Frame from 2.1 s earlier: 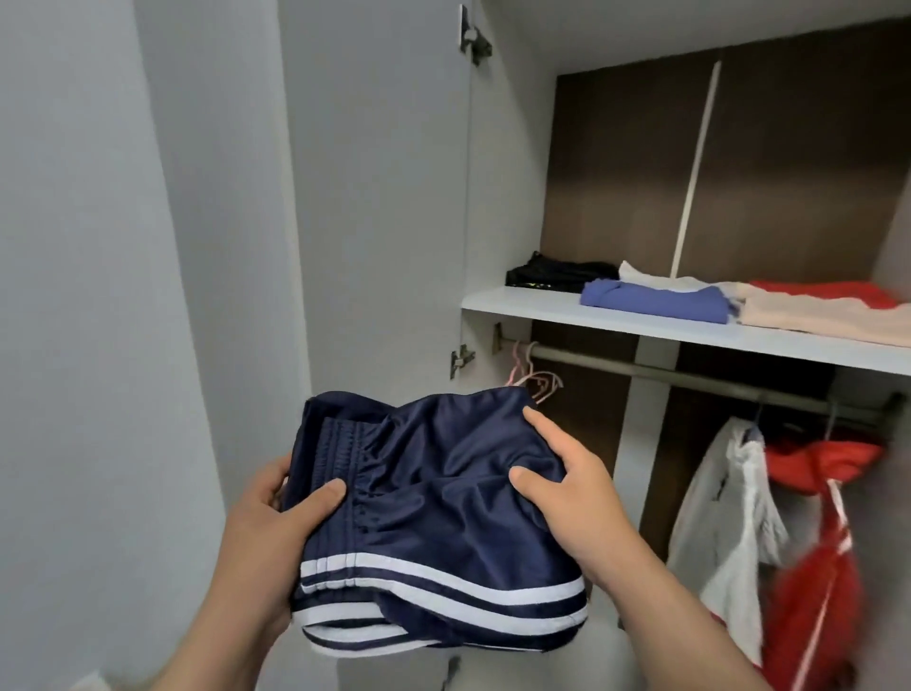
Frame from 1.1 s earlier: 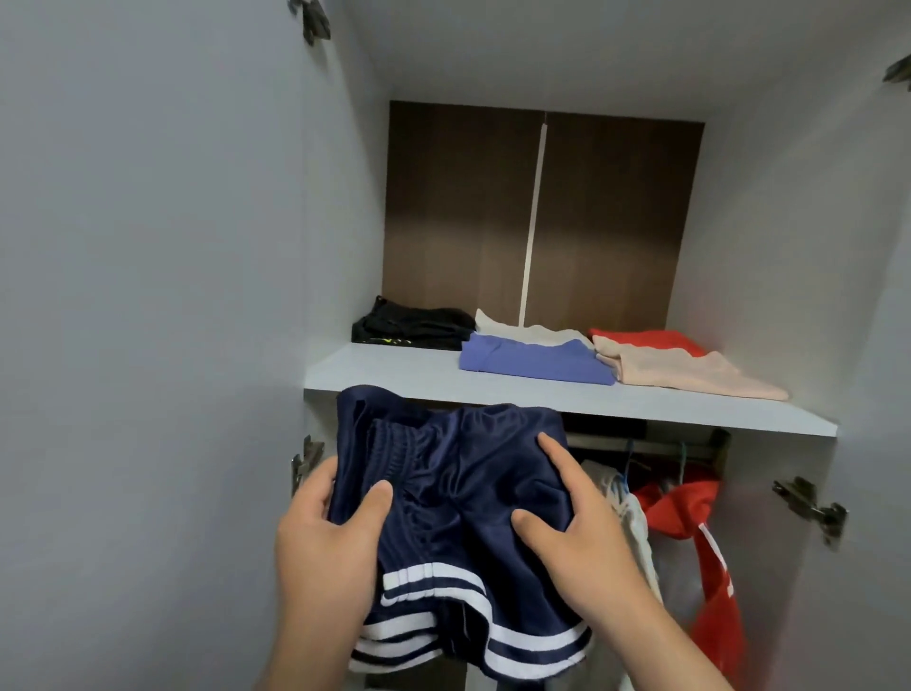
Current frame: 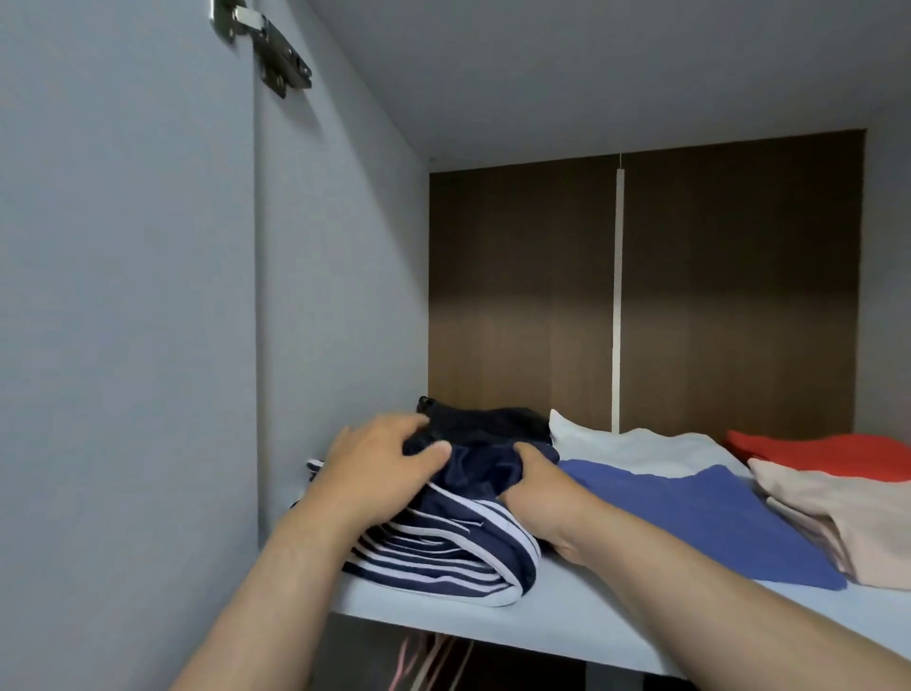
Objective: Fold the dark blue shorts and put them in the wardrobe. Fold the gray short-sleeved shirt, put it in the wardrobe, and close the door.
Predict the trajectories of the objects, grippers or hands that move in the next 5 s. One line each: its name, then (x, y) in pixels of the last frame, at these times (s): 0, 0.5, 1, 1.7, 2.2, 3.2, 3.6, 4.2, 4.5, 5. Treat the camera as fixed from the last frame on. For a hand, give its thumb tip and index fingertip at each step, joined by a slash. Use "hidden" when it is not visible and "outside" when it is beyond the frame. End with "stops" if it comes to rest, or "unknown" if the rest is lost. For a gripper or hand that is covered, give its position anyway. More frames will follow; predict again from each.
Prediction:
left hand: (446, 437)/(429, 421) (426, 488)/(409, 509) (419, 487)/(411, 502) (418, 489)/(409, 513) (419, 484)/(399, 512) unknown
right hand: (493, 497)/(492, 469) (468, 504)/(480, 496) (448, 563)/(442, 514) (450, 564)/(454, 540) (482, 563)/(495, 512) unknown

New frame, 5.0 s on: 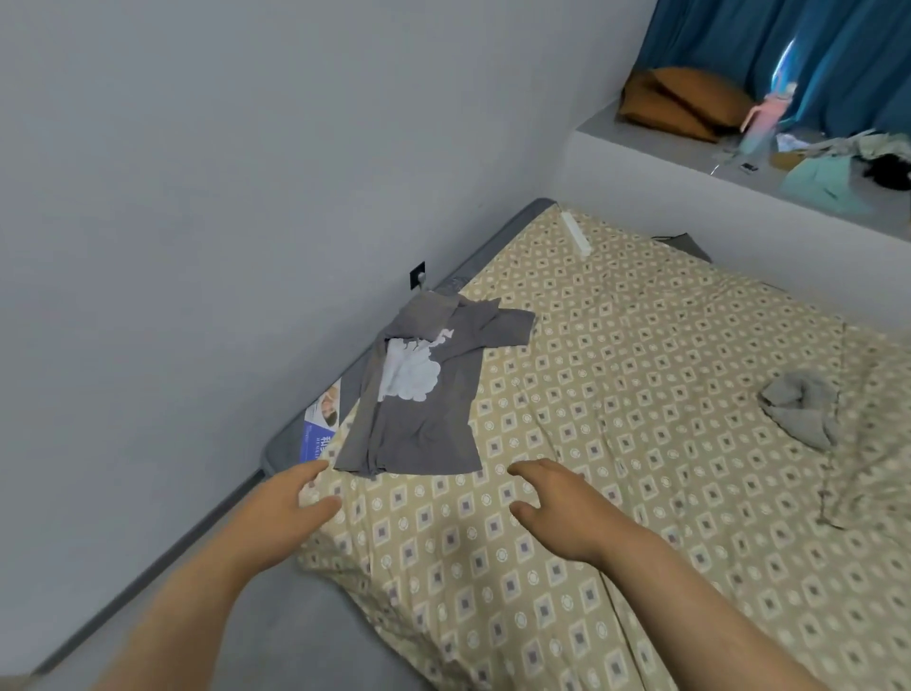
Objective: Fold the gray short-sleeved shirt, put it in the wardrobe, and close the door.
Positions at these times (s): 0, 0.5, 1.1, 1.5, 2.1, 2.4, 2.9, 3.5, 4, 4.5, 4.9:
gray printed short-sleeved shirt: (420, 385) (420, 385) (419, 379) (432, 391) (455, 429) (458, 434) (450, 482) (453, 490) (452, 469) (450, 487) (471, 495)
left hand: (339, 498)/(331, 460) (352, 425)/(351, 425) (373, 424)/(362, 422) (351, 420)/(349, 420) (393, 459)/(383, 457) (401, 437)/(396, 434) (374, 505)/(371, 498) (420, 408)/(420, 407) (374, 405)/(362, 387) (423, 372)/(414, 373) (459, 379)/(451, 385)
right hand: (512, 493)/(506, 457) (451, 429)/(456, 419) (457, 438)/(461, 447) (527, 481)/(529, 498) (541, 512)/(551, 517) (531, 462)/(533, 472) (529, 570)/(529, 563) (537, 417)/(541, 419) (596, 482)/(618, 483) (556, 425)/(559, 431) (609, 475)/(609, 488)

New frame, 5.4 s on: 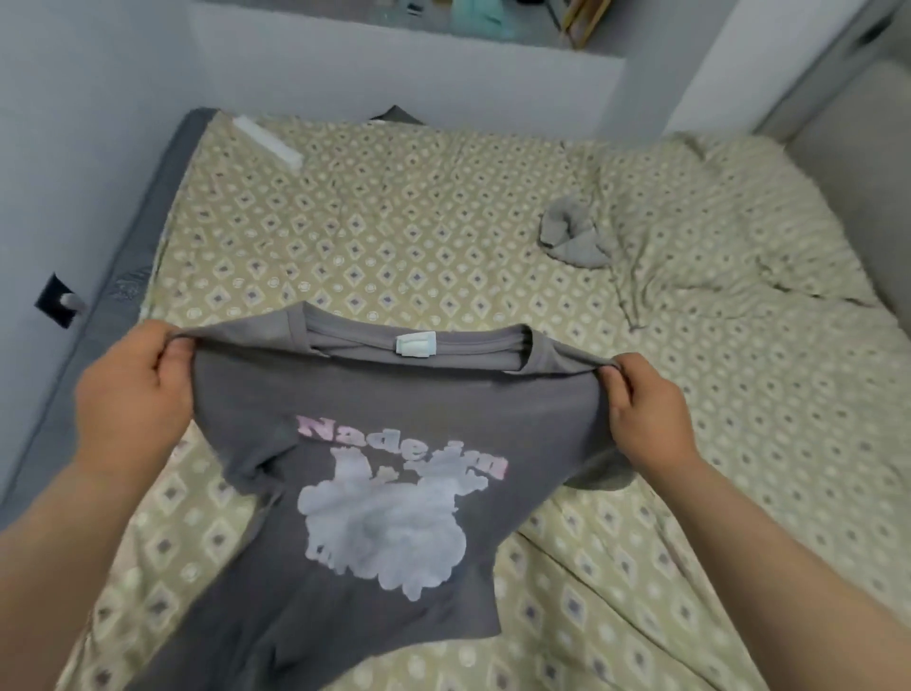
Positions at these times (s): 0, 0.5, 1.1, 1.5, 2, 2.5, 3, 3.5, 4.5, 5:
gray printed short-sleeved shirt: (391, 513) outside outside (646, 569) (558, 465) (522, 411) (520, 410) (523, 412) (526, 425) (523, 412)
left hand: (179, 336)/(185, 347) (41, 285)/(20, 322) (411, 380)/(389, 414) (477, 429)/(487, 452) (456, 380)/(464, 390) (439, 299)/(426, 311) (446, 303)/(430, 312) (497, 409)/(469, 384) (346, 326)/(343, 328) (384, 390)/(377, 401)
right hand: (609, 364)/(603, 381) outside outside (840, 516)/(832, 510) (664, 417)/(659, 424) (618, 332)/(623, 343) (616, 334)/(621, 345) (578, 403)/(576, 393) (463, 401)/(467, 378) (464, 404)/(465, 380)

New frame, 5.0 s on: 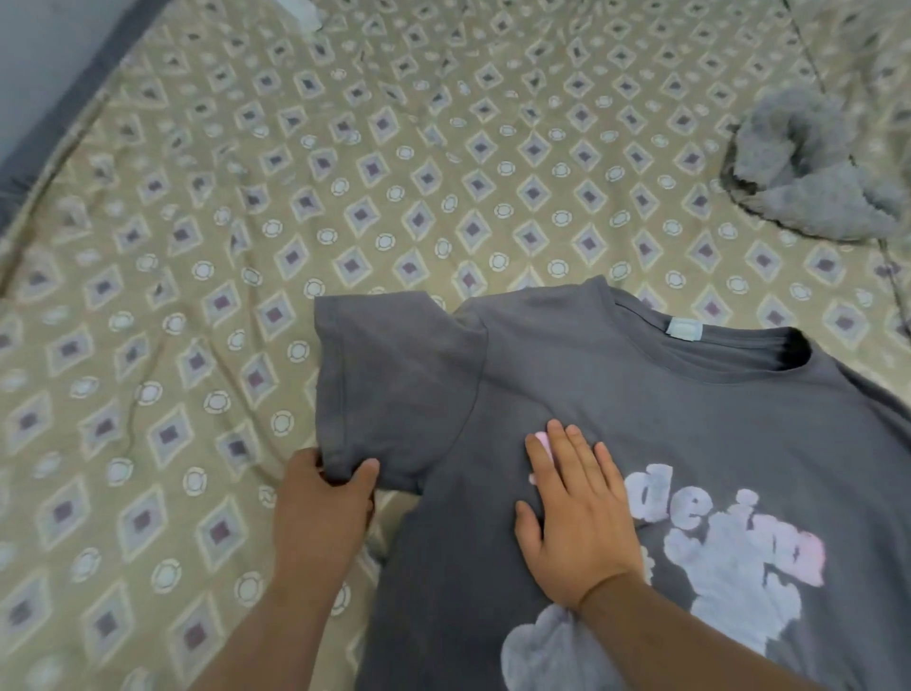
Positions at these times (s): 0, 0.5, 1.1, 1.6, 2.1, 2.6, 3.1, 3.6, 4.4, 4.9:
gray printed short-sleeved shirt: (655, 563) (637, 532) (630, 528) (615, 546) (657, 547) (767, 545) (739, 519) (839, 520) (747, 519) (796, 569)
left hand: (366, 455)/(350, 473) (320, 383)/(338, 407) (340, 399)/(341, 416) (333, 401)/(324, 429) (779, 470)/(771, 412) (826, 481)/(773, 417) (803, 480)/(761, 419) (796, 480)/(755, 420) (799, 482)/(757, 421) outside/(900, 399)
right hand: (524, 504)/(534, 445) (532, 340)/(529, 331) (501, 309)/(524, 263) (862, 560)/(884, 534) (861, 561)/(873, 524) outside outside/(907, 445) outside outside outside

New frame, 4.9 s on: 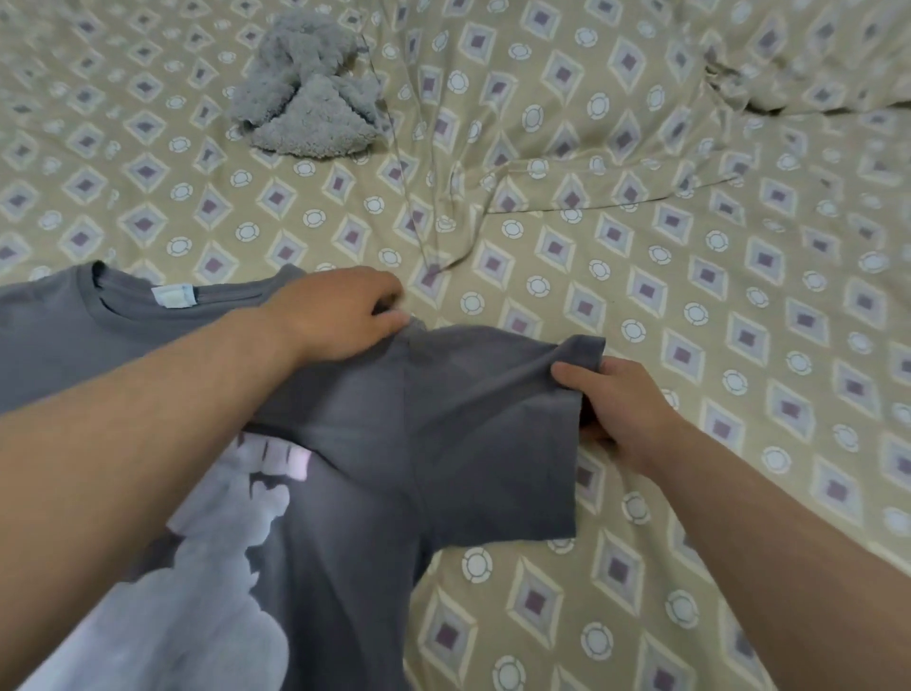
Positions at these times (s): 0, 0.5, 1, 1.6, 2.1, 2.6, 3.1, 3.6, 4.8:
gray printed short-sleeved shirt: (214, 520) (315, 513) (177, 551) (147, 553) (174, 534) (141, 522) (178, 514) (168, 524) (182, 529)
left hand: (404, 311)/(397, 294) (414, 274)/(400, 262) (456, 479)/(437, 409) (98, 518)/(87, 458) outside outside (46, 398)/(38, 341) outside (42, 292)/(5, 309)
right hand: (550, 364)/(548, 378) (583, 341)/(572, 355) (551, 399)/(555, 340) (194, 462)/(190, 402) (159, 476)/(214, 408) (181, 473)/(227, 409) (186, 473)/(231, 412) (189, 475)/(225, 413) (191, 473)/(221, 410)

